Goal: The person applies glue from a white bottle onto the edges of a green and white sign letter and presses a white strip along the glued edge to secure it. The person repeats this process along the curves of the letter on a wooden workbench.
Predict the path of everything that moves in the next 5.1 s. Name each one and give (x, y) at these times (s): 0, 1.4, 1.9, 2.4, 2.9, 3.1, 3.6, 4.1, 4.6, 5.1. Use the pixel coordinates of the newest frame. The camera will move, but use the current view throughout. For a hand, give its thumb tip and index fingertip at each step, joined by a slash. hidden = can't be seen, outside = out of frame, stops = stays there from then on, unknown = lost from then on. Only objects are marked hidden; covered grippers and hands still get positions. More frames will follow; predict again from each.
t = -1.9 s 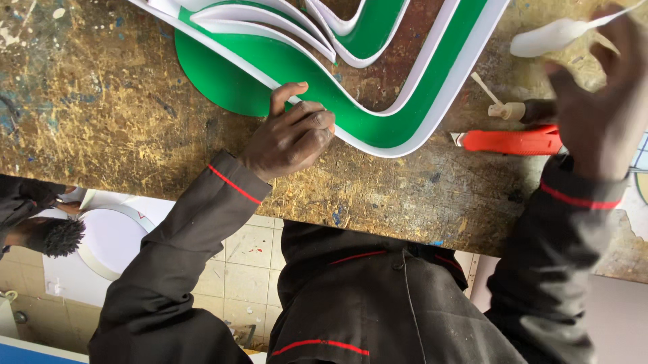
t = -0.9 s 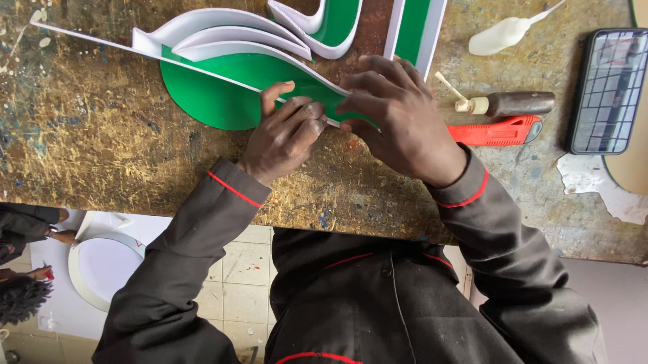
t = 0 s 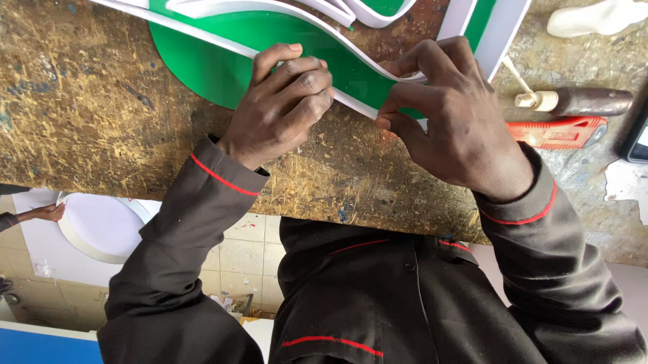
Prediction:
white glue bottle: (592, 19) (592, 19) (592, 19) (592, 19) (592, 19) (592, 19) (592, 19) (592, 19) (564, 149) (441, 103)
long white strip: (248, 53) (255, 53) (261, 44) (261, 41) (259, 45) (259, 42) (264, 41) (265, 42) (262, 46) (263, 50)
left hand: (330, 89)/(334, 96) (352, 93)/(339, 111) (352, 89)/(340, 112) (349, 88)/(343, 106) (347, 97)/(345, 105) (349, 94)/(342, 107) (350, 95)/(341, 111) (346, 97)/(338, 111) (344, 107)/(342, 109) (347, 116)/(347, 108)
right hand: (379, 117)/(386, 113) (385, 114)/(373, 109) (374, 115)/(367, 106) (377, 113)/(370, 108) (379, 114)/(369, 108) (382, 115)/(367, 103) (389, 115)/(373, 92) (582, 57)/outside (553, 140)/(600, 103) (430, 100)/(450, 76)

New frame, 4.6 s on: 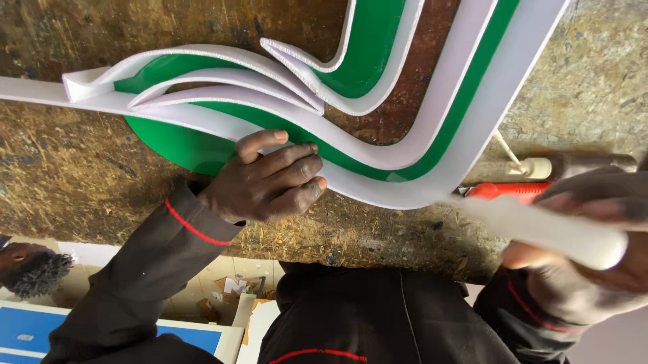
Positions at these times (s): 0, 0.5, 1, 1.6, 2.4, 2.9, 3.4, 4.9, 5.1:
white glue bottle: (552, 231) (418, 195) (403, 190) (399, 192) (406, 192) (591, 157) (582, 46) hidden hidden
long white strip: (231, 128) (234, 130) (235, 135) (236, 132) (233, 131) (228, 129) (218, 134) (210, 156) (214, 162)
left hand: (322, 179)/(318, 187) (325, 189)/(322, 188) (320, 191)/(318, 189) (321, 190)/(317, 188) (322, 188)/(314, 189) (320, 168)/(309, 189) (312, 159)/(308, 185) (289, 159)/(299, 179) (308, 162)/(314, 172)
right hand: (536, 234)/(593, 194) (403, 199)/(423, 180) (390, 190)/(405, 171) (383, 195)/(402, 174) (391, 189)/(408, 175) (566, 191)/(605, 138) (577, 76)/(632, 37) (357, 188)/(367, 213) (359, 187)/(364, 208)

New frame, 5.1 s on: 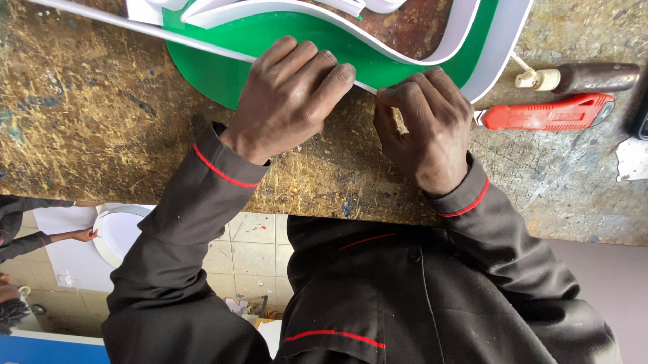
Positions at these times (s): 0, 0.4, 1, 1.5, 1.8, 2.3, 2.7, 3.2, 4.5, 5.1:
long white strip: (245, 58) (240, 117) (243, 133) (244, 127) (232, 125) (174, 142) (181, 151) (178, 146) (173, 161) (217, 140)
left hand: (334, 61)/(340, 72) (314, 74)/(338, 79) (340, 79)/(342, 86) (338, 80)/(338, 90) (342, 80)/(332, 92) (332, 69)/(327, 84) (330, 71)/(326, 90) (320, 75)/(316, 94) (328, 82)/(321, 90) (334, 94)/(330, 92)
right hand: (384, 88)/(390, 108) (384, 87)/(386, 104) (384, 85)/(386, 104) (387, 85)/(385, 102) (386, 86)/(385, 103) (384, 85)/(384, 100) (381, 84)/(384, 100) (381, 83)/(383, 101) (365, 73)/(365, 71) (366, 73)/(366, 73)

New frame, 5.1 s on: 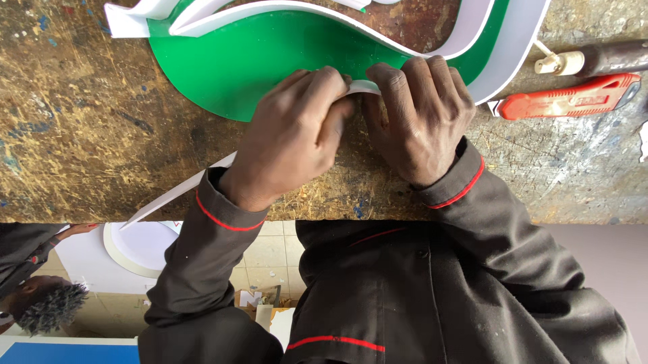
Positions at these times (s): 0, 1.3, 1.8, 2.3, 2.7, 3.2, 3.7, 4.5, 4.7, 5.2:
white glue bottle: hidden hidden hidden hidden outside (478, 27) (422, 9) (416, 20) (419, 27) (504, 12)
long white strip: (225, 163) (257, 147) (258, 147) (261, 141) (262, 115) (267, 91) (268, 93) (270, 105) stops
left hand: (344, 102)/(340, 101) (356, 81)/(358, 87) (368, 86)/(365, 100) (365, 86)/(357, 105) (359, 86)/(358, 93) (362, 85)/(360, 86) (345, 85)/(356, 86) (354, 92)/(354, 89) (353, 91)/(354, 89) (343, 76)/(356, 87)
right hand: (377, 76)/(377, 76) (396, 89)/(401, 102) (398, 94)/(401, 101) outside outside (444, 33)/outside outside (385, 3)/outside (387, 12)/outside (481, 9)/outside

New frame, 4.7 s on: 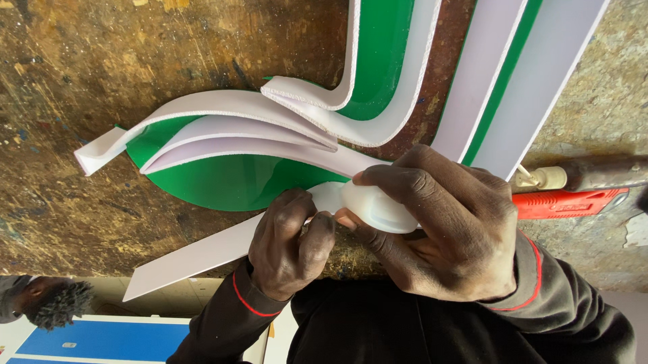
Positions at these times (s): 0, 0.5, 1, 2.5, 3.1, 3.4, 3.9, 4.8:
white glue bottle: (377, 206) (461, 198) (387, 211) (635, 83) stops
brown spray bottle with thin nozzle: (595, 174) (595, 174) (595, 174) (595, 174) (579, 179) (547, 236) (524, 257) (366, 270)
long white strip: (241, 241) (239, 245) (243, 256) (244, 293) (241, 282) (239, 277) (238, 276) (239, 269)
left hand: (325, 210)/(323, 218) (313, 207)/(325, 216) (323, 211)/(325, 217) (320, 211)/(324, 245) (327, 203)/(326, 233) (328, 201)/(324, 229) (327, 204)/(323, 227) (334, 206)/(322, 223)
right hand: (340, 208)/(366, 183) (433, 215)/(459, 179) (358, 228)/(385, 196) (608, 139)/outside (556, 197)/(571, 179) (535, 250)/(548, 234) (529, 283)/(507, 241) (348, 292)/(352, 255)

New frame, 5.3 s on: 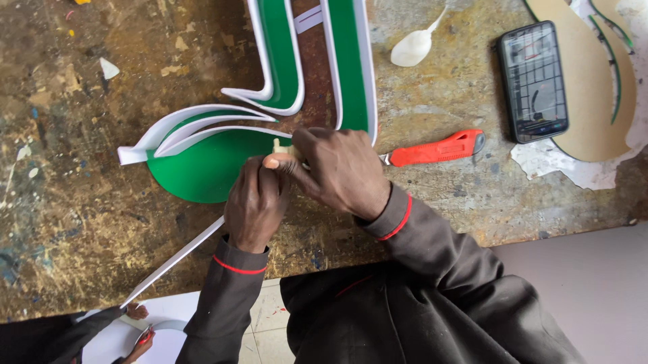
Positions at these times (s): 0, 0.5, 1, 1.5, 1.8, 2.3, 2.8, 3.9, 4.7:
brown spray bottle with thin nozzle: (288, 156) (281, 160) (416, 96) (419, 113) stops
long white strip: (219, 223) (216, 225) (218, 222) (214, 226) (211, 223) (187, 235) (188, 234) (189, 231) (197, 228)
left hand: (277, 166)/(275, 183) (281, 167)/(269, 172) (277, 169)/(276, 170) (266, 168)/(273, 175) (265, 174)/(273, 174) (234, 197)/(243, 193) (236, 190)/(246, 195) (236, 188)/(246, 188) (265, 187)/(255, 176)
right hand: (272, 154)/(299, 153) (264, 153)/(297, 160) (398, 100)/(409, 94) (281, 166)/(288, 162) (278, 164)/(282, 158) (281, 158)/(262, 164) (283, 156)/(265, 166) (285, 157)/(266, 167) (284, 162)/(266, 166)

